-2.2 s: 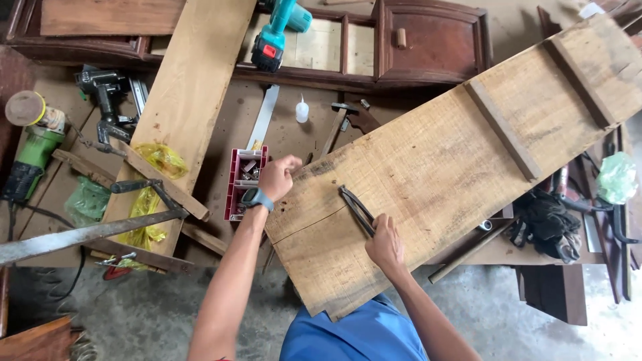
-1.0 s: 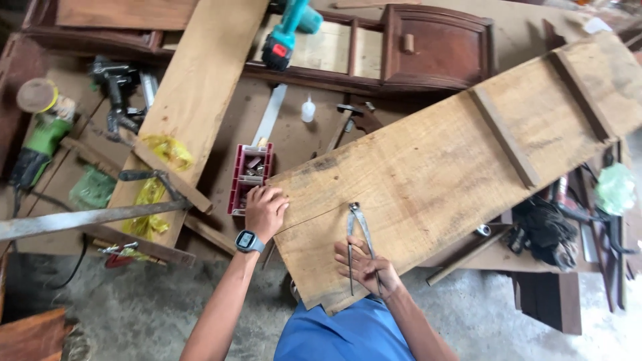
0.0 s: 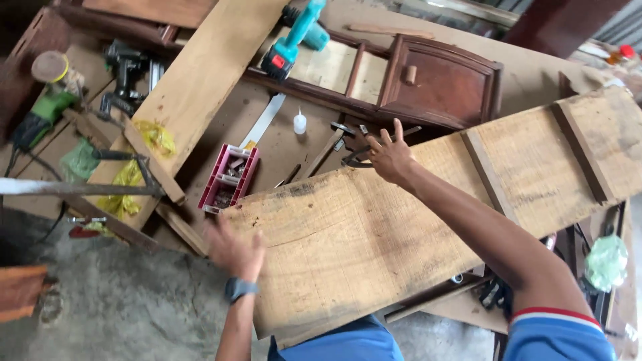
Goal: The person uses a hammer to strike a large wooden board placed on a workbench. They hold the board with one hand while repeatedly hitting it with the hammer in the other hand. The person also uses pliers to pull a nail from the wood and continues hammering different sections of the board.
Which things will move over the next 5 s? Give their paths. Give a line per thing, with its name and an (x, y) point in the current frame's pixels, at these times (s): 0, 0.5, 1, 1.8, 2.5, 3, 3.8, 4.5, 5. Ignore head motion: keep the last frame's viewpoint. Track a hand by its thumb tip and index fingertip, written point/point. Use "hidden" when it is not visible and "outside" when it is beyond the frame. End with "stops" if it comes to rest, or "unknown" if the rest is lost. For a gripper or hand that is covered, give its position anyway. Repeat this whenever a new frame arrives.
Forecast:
large wooden board with two battens: (441, 209) (436, 205) (425, 194) (432, 203) (449, 205) (443, 205) (420, 200) (413, 210) (412, 211)
black pincer pliers: (365, 159) (373, 181) (385, 154) (332, 246) (326, 217) stops
long-handled hammer: (439, 298) (439, 298) (439, 298) (439, 298) (439, 298) (459, 330) (263, 333) (265, 332) (251, 355)
left hand: (260, 232)/(220, 211) (274, 335)/(277, 333) (268, 311)/(261, 294) (266, 302)/(246, 292) (254, 251)/(245, 250) (254, 254)/(254, 268) (249, 241)/(247, 248) (234, 240)/(236, 244) (242, 246)/(239, 243)
right hand: (380, 161)/(371, 153) (388, 195)/(371, 193) (387, 177)/(389, 165) (338, 274)/(342, 262) (419, 299)/(443, 310) (435, 331)/(438, 341) (262, 359)/(261, 356) (261, 358)/(268, 359) outside

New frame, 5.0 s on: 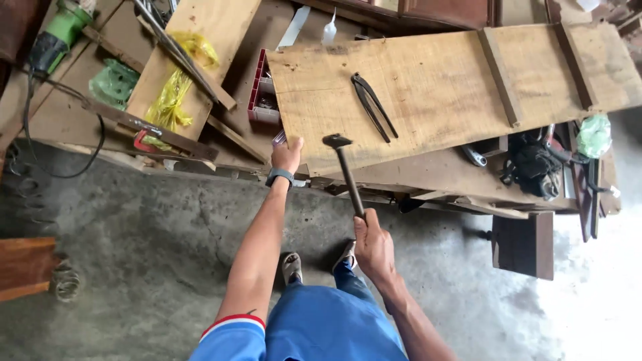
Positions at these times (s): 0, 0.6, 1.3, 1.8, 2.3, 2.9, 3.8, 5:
large wooden board with two battens: (451, 92) (462, 87) (471, 79) (474, 76) (467, 72) stops
long-handled hammer: (356, 201) (408, 209) (410, 71) (406, 60) (399, 69) (419, 37) (402, 75) (411, 66)
left hand: (305, 139)/(296, 144) (302, 141)/(295, 147) (307, 125)/(290, 130) (308, 125)/(295, 132) (308, 130)/(295, 136) (308, 133)/(299, 135) (307, 132)/(299, 135) (311, 138)/(303, 141)
right hand: (356, 220)/(355, 224) (410, 212)/(398, 215) (406, 69)/(406, 74) (402, 56)/(402, 64) (396, 64)/(400, 70) (417, 36)/(414, 39) (402, 71)/(401, 73) (410, 58)/(411, 63)

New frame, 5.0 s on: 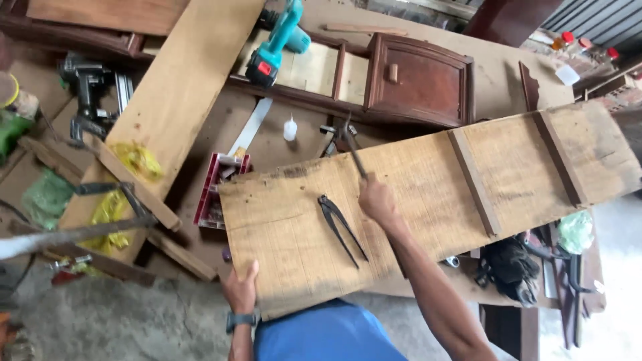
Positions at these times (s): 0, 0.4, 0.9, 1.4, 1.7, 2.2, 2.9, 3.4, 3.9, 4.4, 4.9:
long-handled hammer: (367, 183) (358, 178) (363, 177) (389, 190) (374, 189) (364, 204) (377, 181) (323, 235) (294, 213) (294, 213) (289, 200)
left hand: (255, 263)/(250, 259) (255, 262)/(250, 262) (255, 263)/(249, 261) (255, 261)/(248, 259) (252, 258)/(247, 255) (252, 252)/(247, 249) (253, 252)/(244, 253) (250, 256)/(244, 253) (250, 261)/(242, 251) (248, 250)/(245, 260) (248, 248)/(241, 248)
right hand: (363, 180)/(366, 181) (352, 177)/(360, 174) (358, 174)/(356, 177) (389, 182)/(378, 191) (367, 187)/(372, 185) (356, 198)/(362, 195) (369, 188)/(367, 187) (335, 215)/(326, 216) (302, 194)/(303, 197) (312, 202)/(301, 200) (307, 188)/(297, 188)

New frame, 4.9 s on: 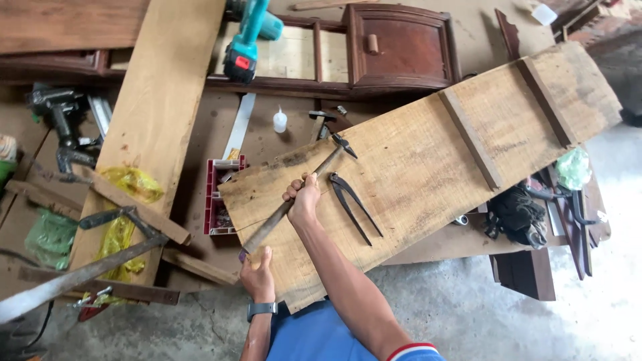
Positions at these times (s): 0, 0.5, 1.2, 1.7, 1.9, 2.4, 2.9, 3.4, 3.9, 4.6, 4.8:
large wooden board with two battens: (424, 162) (429, 161) (436, 163) (435, 161) (432, 156) (433, 157) stops
long-handled hammer: (299, 193) (366, 182) (375, 168) (371, 176) (361, 172) (420, 227) (427, 241) (413, 234) (427, 227) (458, 280) (435, 267)
left hand: (268, 247)/(261, 248) (269, 246)/(260, 244) (271, 245)/(259, 246) (272, 246)/(259, 247) (267, 240)/(257, 243) (265, 232)/(244, 241) (269, 229)/(253, 238) (269, 229)/(252, 234) (267, 231)/(251, 238) (265, 223)/(256, 230) (265, 222)/(249, 228)
right hand: (314, 177)/(305, 179) (363, 184)/(363, 190) (367, 177)/(368, 177) (364, 176)/(363, 179) (350, 173)/(362, 162) (419, 235)/(422, 241) (425, 250)/(423, 243) (414, 239)/(413, 241) (430, 239)/(427, 246) (458, 282)/(453, 287) (437, 272)/(435, 268)

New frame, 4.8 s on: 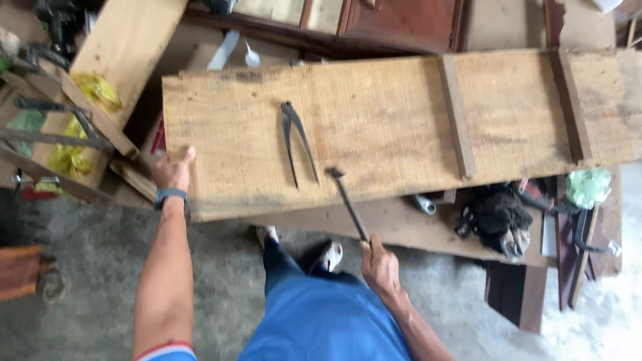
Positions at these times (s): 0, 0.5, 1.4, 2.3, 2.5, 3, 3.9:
long-handled hammer: (366, 241) (357, 180) (351, 165) (349, 121) (340, 123) (330, 115) (326, 116)
left hand: (194, 148)/(182, 152) (195, 156)/(181, 162) (196, 157)/(184, 163) (198, 162)/(188, 168) (196, 163)/(188, 170) (198, 163)/(189, 169) (200, 171)/(192, 178)
right hand: (364, 245)/(368, 243) (353, 188)/(353, 191) (343, 175)/(347, 178) (344, 125)/(346, 134) (331, 125)/(338, 135) (325, 121)/(328, 128) (317, 118)/(324, 127)

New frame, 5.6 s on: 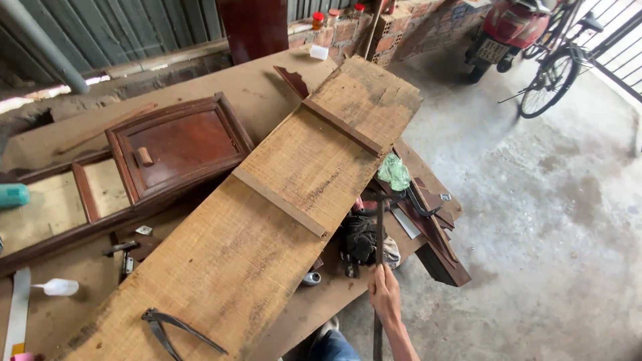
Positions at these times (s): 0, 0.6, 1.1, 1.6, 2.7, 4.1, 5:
large wooden board with two battens: (251, 236) (264, 224) (260, 229) (261, 227) (249, 229) (251, 209) (255, 204)
long-handled hammer: (379, 269) (364, 120) (353, 97) (349, 95) (351, 102) (376, 69) (376, 56)
left hand: (143, 296)/(128, 284) (254, 172)/(228, 164) (249, 174)/(236, 165) (251, 174)/(238, 165) (297, 111)/(293, 122) (297, 107)/(294, 121) (298, 105)/(296, 119)
right hand: (380, 265)/(369, 273) (358, 116)/(361, 122) (349, 96)/(350, 101) (347, 99)/(349, 100) (349, 104)/(349, 107) (368, 72)/(369, 73) (366, 58)/(365, 61)

